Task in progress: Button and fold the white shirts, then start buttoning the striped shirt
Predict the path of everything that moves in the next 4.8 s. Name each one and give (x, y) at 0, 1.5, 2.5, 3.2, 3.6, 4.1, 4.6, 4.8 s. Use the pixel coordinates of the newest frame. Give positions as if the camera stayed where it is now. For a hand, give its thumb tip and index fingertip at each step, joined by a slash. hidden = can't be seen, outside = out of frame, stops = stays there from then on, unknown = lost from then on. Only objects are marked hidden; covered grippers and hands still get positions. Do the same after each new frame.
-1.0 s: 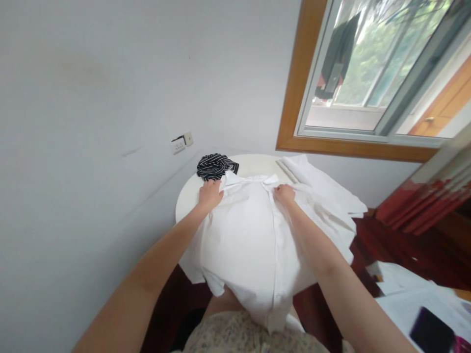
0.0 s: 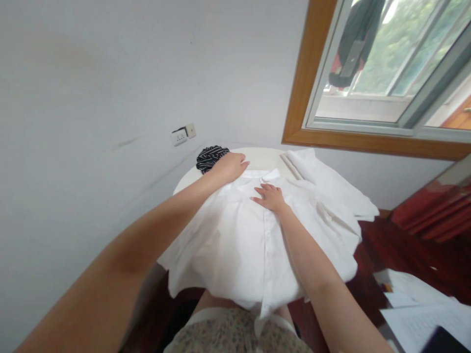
left hand: (250, 165)/(243, 170) (207, 312)/(208, 317) (188, 188)/(185, 189) (246, 186)/(250, 180) (255, 183)/(256, 178) (252, 180)/(256, 174) (254, 185)/(256, 183) (256, 185)/(257, 182)
right hand: (253, 199)/(256, 189) (254, 172)/(257, 172) (263, 179)/(264, 180) (267, 190)/(266, 186) (263, 182)/(262, 177) (266, 176)/(267, 174) (266, 183)/(264, 179) (267, 183)/(266, 180)

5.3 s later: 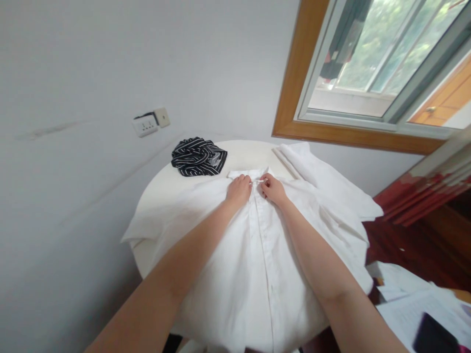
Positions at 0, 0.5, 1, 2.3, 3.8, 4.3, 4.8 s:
right hand: (263, 185)/(259, 181) (262, 185)/(258, 183) (258, 178)/(259, 175) (255, 185)/(250, 174) (253, 184)/(254, 182) stops

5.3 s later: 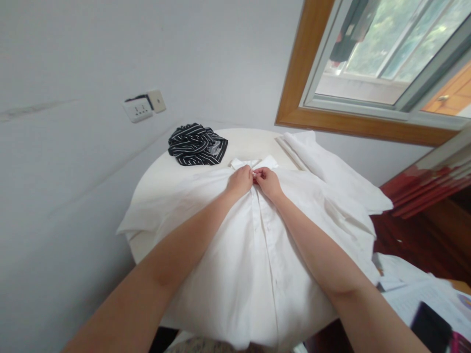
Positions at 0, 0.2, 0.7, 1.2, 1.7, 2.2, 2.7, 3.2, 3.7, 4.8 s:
white button-up shirt: (261, 237) (261, 237) (261, 237) (261, 237) (260, 237) (261, 238) (261, 238) (261, 238) (264, 238) (261, 225)
left hand: (250, 170)/(251, 174) (250, 170)/(251, 173) (249, 168)/(250, 174) (251, 171)/(252, 177) (250, 171)/(251, 176) (248, 171)/(250, 175) (253, 174)/(249, 175) (252, 174)/(254, 173) (241, 164)/(240, 158) (237, 147)/(234, 146)
right hand: (256, 176)/(253, 173) (257, 175)/(253, 172) (255, 173)/(254, 173) (256, 178)/(254, 174) (257, 178)/(253, 175) (256, 176)/(252, 176) (256, 178)/(252, 176) (255, 171)/(256, 175) (270, 162)/(267, 166) (273, 147)/(275, 151)

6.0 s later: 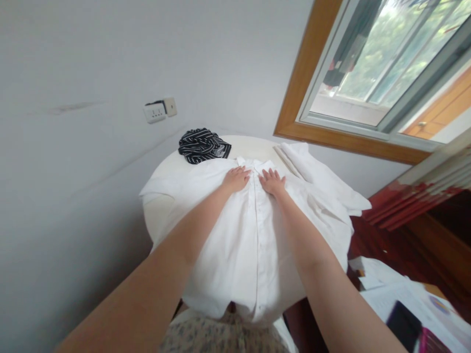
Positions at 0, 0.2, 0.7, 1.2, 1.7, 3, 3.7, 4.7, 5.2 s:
left hand: (248, 177)/(250, 171) (246, 180)/(246, 173) (246, 178)/(249, 177) (250, 185)/(250, 184) stops
right hand: (260, 176)/(264, 170) (262, 177)/(264, 172) (262, 181)/(261, 180) (253, 188)/(260, 185) (259, 186)/(260, 186) (260, 183)/(257, 180) (258, 188)/(253, 184) (257, 183)/(252, 183) (256, 184)/(253, 184)

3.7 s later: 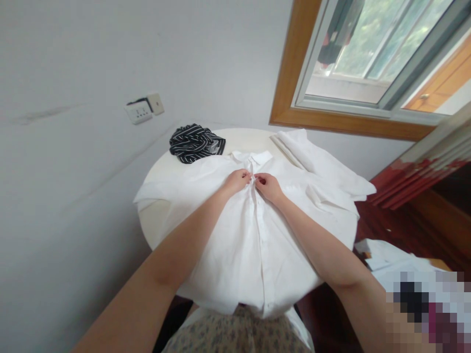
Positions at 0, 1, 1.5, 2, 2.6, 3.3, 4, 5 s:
left hand: (251, 175)/(250, 180) (252, 173)/(250, 179) (249, 176)/(248, 178) (249, 175)/(250, 180) (248, 195)/(248, 198) (251, 206)/(252, 206) (252, 203)/(251, 208) (253, 204)/(250, 211)
right hand: (257, 182)/(252, 179) (255, 178)/(251, 177) (254, 178)/(252, 179) (253, 174)/(253, 179) (258, 186)/(256, 187) (255, 216)/(258, 207) (264, 206)/(260, 203) (260, 208)/(255, 206)

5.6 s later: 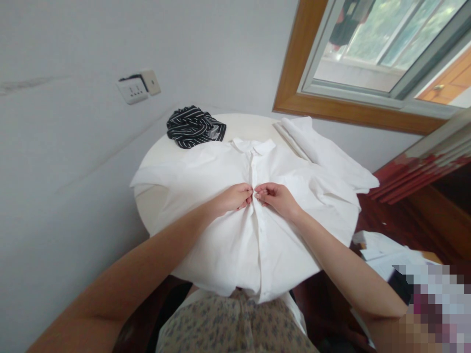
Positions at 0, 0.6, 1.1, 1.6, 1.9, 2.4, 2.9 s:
left hand: (251, 193)/(252, 199) (252, 195)/(250, 199) (254, 194)/(252, 198) (253, 193)/(251, 196) (244, 186)/(247, 185) (230, 163)/(229, 154) (228, 152)/(226, 145)
right hand: (255, 196)/(255, 193) (257, 197)/(252, 194) (255, 191)/(260, 200) (255, 189)/(260, 199) (270, 177)/(266, 186) (263, 174)/(268, 164) (258, 158)/(263, 151)

